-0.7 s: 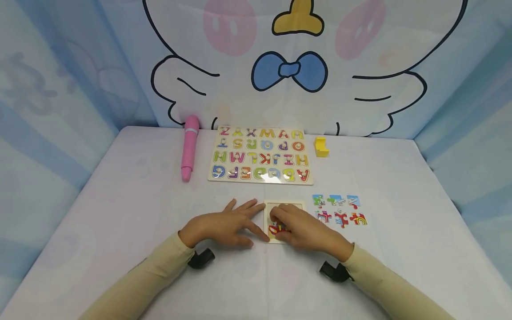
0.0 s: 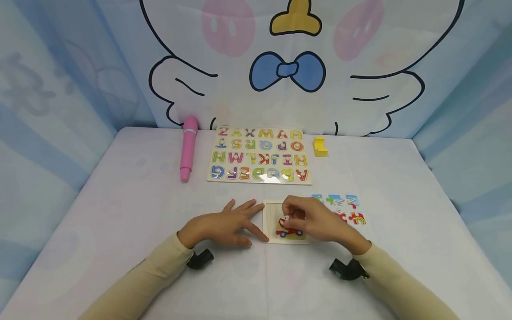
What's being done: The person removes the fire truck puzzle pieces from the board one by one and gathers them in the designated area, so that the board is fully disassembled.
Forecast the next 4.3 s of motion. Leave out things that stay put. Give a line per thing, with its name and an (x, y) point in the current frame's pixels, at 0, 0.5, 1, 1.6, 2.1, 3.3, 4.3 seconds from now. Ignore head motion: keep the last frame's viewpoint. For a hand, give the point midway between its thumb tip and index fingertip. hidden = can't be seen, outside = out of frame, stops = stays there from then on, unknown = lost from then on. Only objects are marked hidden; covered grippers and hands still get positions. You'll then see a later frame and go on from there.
red and yellow corner puzzle piece: (284, 224) (328, 235) (328, 235) (327, 235) (326, 235) hidden hidden
right hand: (287, 221) (328, 230) (327, 230) (325, 230) (325, 230) (282, 232) (283, 232)

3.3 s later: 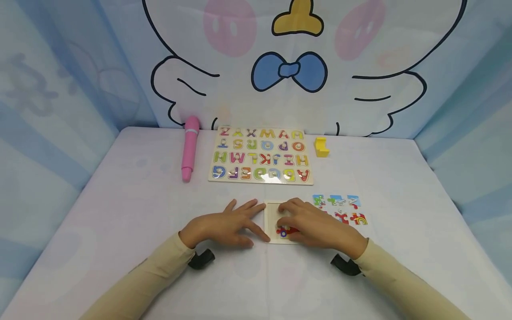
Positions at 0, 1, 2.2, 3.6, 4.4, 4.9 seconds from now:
red edge puzzle piece with wheel: (285, 233) (285, 233) (336, 229) (343, 235) hidden hidden
right hand: (283, 233) (285, 232) (337, 228) (340, 234) (329, 230) (297, 230)

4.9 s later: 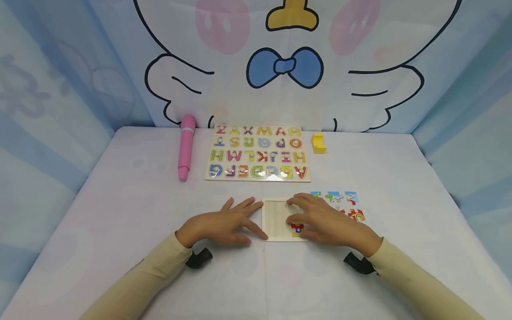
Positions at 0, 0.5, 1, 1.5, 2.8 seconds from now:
corner puzzle piece with wheel: (298, 229) (298, 229) (298, 227) (348, 228) (364, 232)
right hand: (295, 228) (295, 230) (296, 229) (345, 226) (356, 233)

